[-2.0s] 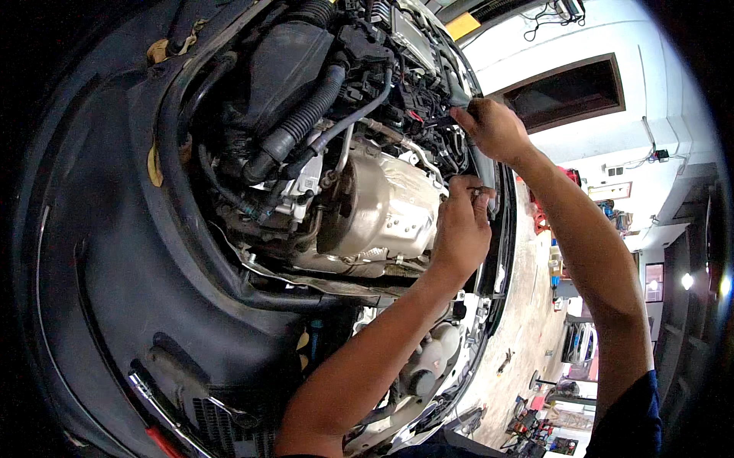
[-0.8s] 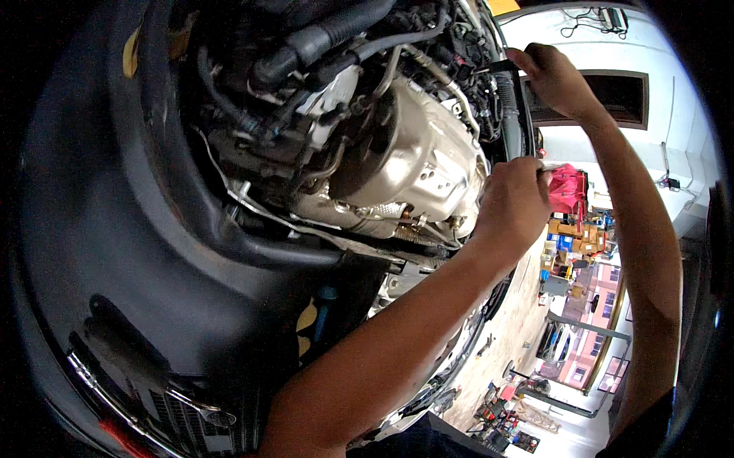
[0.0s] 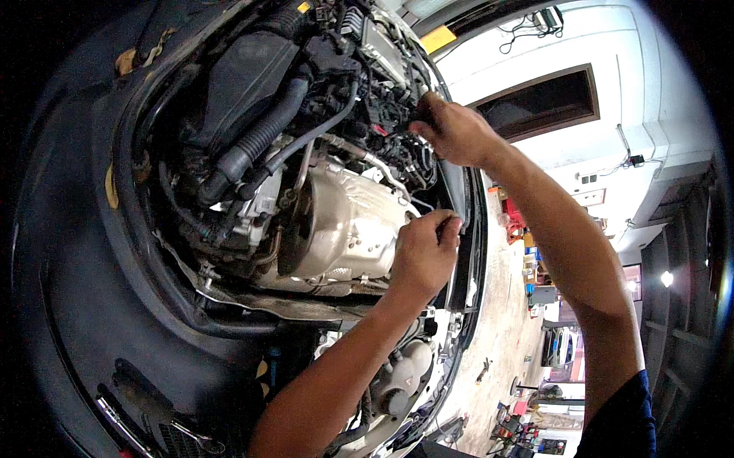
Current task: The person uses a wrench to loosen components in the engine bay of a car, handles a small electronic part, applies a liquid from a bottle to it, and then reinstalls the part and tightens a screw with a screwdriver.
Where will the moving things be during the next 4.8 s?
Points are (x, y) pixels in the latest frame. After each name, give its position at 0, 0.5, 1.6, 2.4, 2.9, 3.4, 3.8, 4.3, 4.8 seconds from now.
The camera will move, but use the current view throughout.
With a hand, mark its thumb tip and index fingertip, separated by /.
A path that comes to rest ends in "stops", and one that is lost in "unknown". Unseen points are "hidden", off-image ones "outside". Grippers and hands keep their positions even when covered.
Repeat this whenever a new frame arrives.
right hand: (409, 118)/(430, 124) (411, 115)/(434, 125) (407, 133)/(422, 114) (415, 109)/(422, 110) (430, 100)/(444, 110) (425, 103)/(449, 112) (420, 111)/(430, 106) (416, 105)/(425, 104) (420, 110)/(438, 108)

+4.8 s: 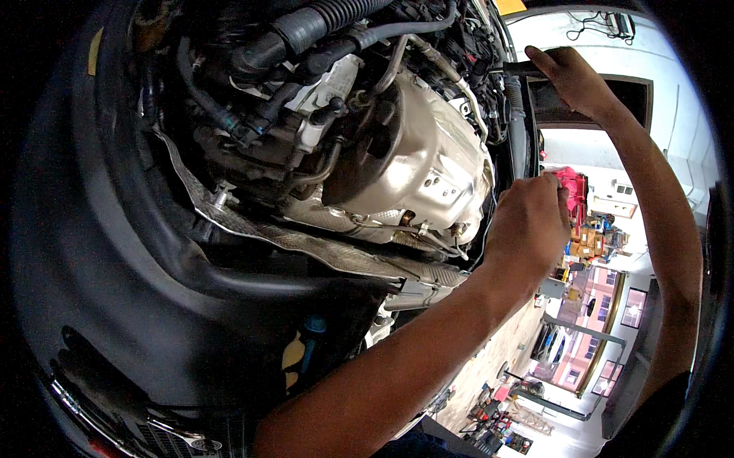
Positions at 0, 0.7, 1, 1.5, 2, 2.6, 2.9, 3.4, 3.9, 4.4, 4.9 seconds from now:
black-handled socket screwdriver: (514, 69) (505, 69) (499, 76) (495, 67) (500, 68) (515, 63) (493, 72) (477, 54) (475, 53) (598, 161) (597, 185)
small metal bolt: hidden hidden hidden hidden hidden hidden hidden hidden hidden (509, 106) (528, 120)
left hand: (558, 184)/(547, 200) (557, 190)/(547, 195) (556, 187)/(544, 193) (557, 189)/(545, 194) (559, 190)/(547, 199) (561, 189)/(549, 190) (560, 189)/(549, 191) (559, 189)/(549, 193) (556, 180)/(550, 179) (534, 113)/(527, 116) (545, 125)/(545, 122)
right hand: (516, 49)/(530, 57) (510, 69)/(522, 64) (504, 77)/(507, 58) (504, 76)/(511, 63) (502, 67)/(512, 68) (529, 68)/(534, 73) (500, 76)/(507, 79) (481, 51)/(498, 65) (475, 52)/(483, 59) (610, 175)/(599, 163) (602, 205)/(592, 190)

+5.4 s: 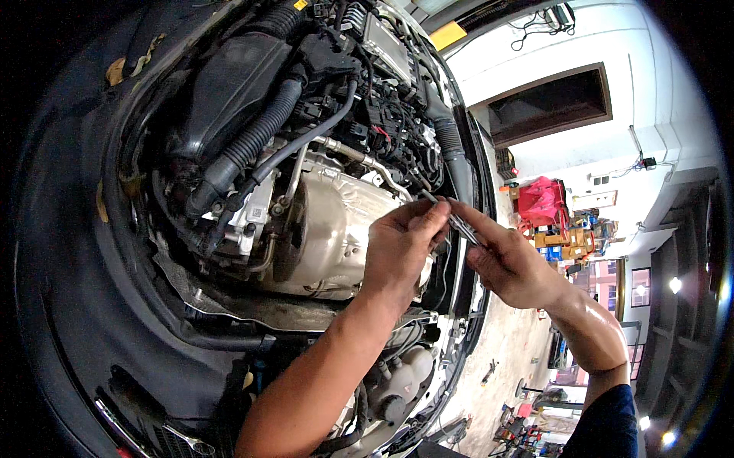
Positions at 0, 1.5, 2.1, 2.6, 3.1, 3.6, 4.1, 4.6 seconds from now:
black-handled socket screwdriver: (475, 238) (442, 191) (405, 137) (401, 134) (398, 129) (383, 130) (383, 131) (378, 135)
small metal bolt: (429, 196) (380, 165) hidden hidden hidden hidden hidden hidden
left hand: (446, 203)/(447, 208) (384, 176)/(398, 166) (405, 190)/(414, 188) (414, 190)/(422, 190) (452, 158)/(440, 132) (427, 131)/(411, 119) (409, 127)/(408, 121) (409, 133)/(408, 129)
right hand: (478, 255)/(458, 198) (445, 207)/(402, 164) (385, 147)/(347, 138) (379, 144)/(343, 141) (369, 147)/(345, 140) (355, 136)/(358, 133) (427, 129)/(406, 102) (418, 124)/(430, 135)

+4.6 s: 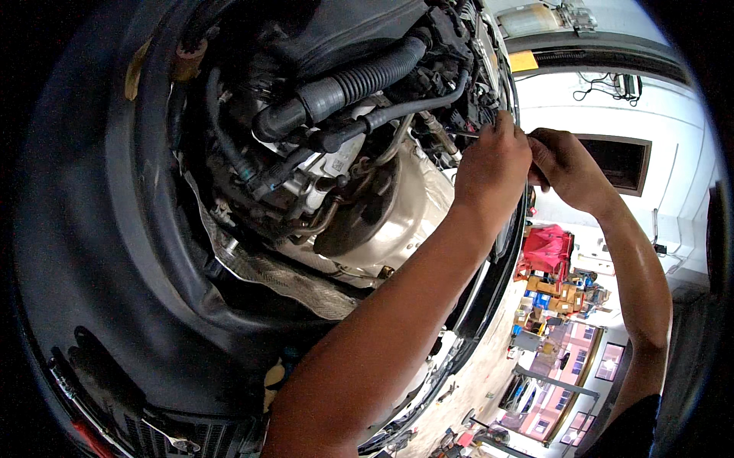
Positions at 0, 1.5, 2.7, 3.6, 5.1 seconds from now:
black-handled socket screwdriver: (479, 136) hidden (497, 126) (486, 129) (494, 131)
ratchet wrench with dark grip: (134, 410) (134, 410) (150, 382) (543, 176) (546, 113)
left hand: (512, 148)/(510, 143) (512, 135)/(507, 126) (490, 140)/(516, 117) (486, 135)/(491, 129) (494, 140)/(501, 110)
right hand: (525, 143)/(527, 158) (528, 138)/(528, 142) (195, 408)/(148, 422) (531, 142)/(500, 168) (512, 148)/(515, 117)

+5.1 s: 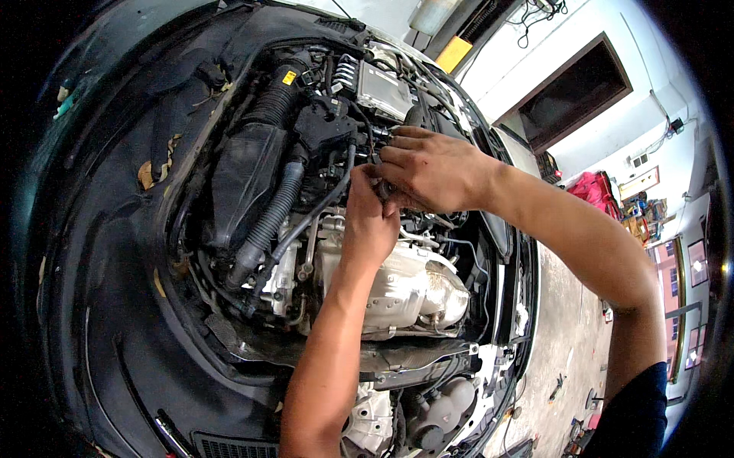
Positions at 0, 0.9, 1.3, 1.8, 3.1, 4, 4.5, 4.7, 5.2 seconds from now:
ratchet wrench with dark grip: (404, 147) (399, 164) (412, 174) (422, 184) (381, 137) (378, 149) (404, 179) (419, 214) (397, 194)
left hand: (390, 193)/(376, 169) (396, 193)/(384, 178) (392, 187)/(381, 173) (396, 195)/(388, 184) (393, 192)/(388, 175) (401, 177)/(400, 169) (402, 179)/(402, 173) (403, 182)/(402, 174) (407, 183)/(408, 177)
right hand: (392, 199)/(385, 169) (403, 188)/(392, 172) (401, 192)/(405, 181) (401, 204)/(401, 186) (387, 167)/(369, 142) (423, 161)/(397, 148) (420, 175)/(417, 160) (402, 183)/(406, 171) (398, 179)/(400, 167)

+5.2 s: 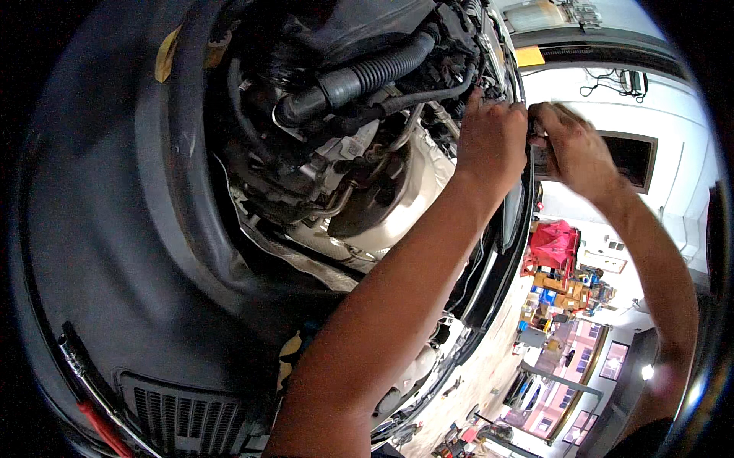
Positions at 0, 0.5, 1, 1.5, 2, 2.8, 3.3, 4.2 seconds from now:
black-handled socket screwdriver: hidden hidden hidden hidden (547, 124) (525, 142) (524, 147) (522, 152)
ratchet wrench with dark grip: (548, 137) (550, 103) (551, 106) (533, 106) (586, 145) (544, 154) (546, 165) (554, 147)
left hand: (517, 131)/(517, 127) (522, 129)/(519, 125) (516, 126)/(515, 126) (503, 123)/(492, 113) (443, 46)/(463, 18) (494, 198)/(503, 179) (500, 193)/(502, 189) (510, 141)/(513, 154)
right hand: (533, 124)/(538, 116) (542, 131)/(539, 118) (534, 136)/(538, 114) (516, 128)/(521, 105) (566, 144)/(573, 130) (526, 159)/(531, 140) (526, 132)/(523, 137) (537, 158)/(537, 142)

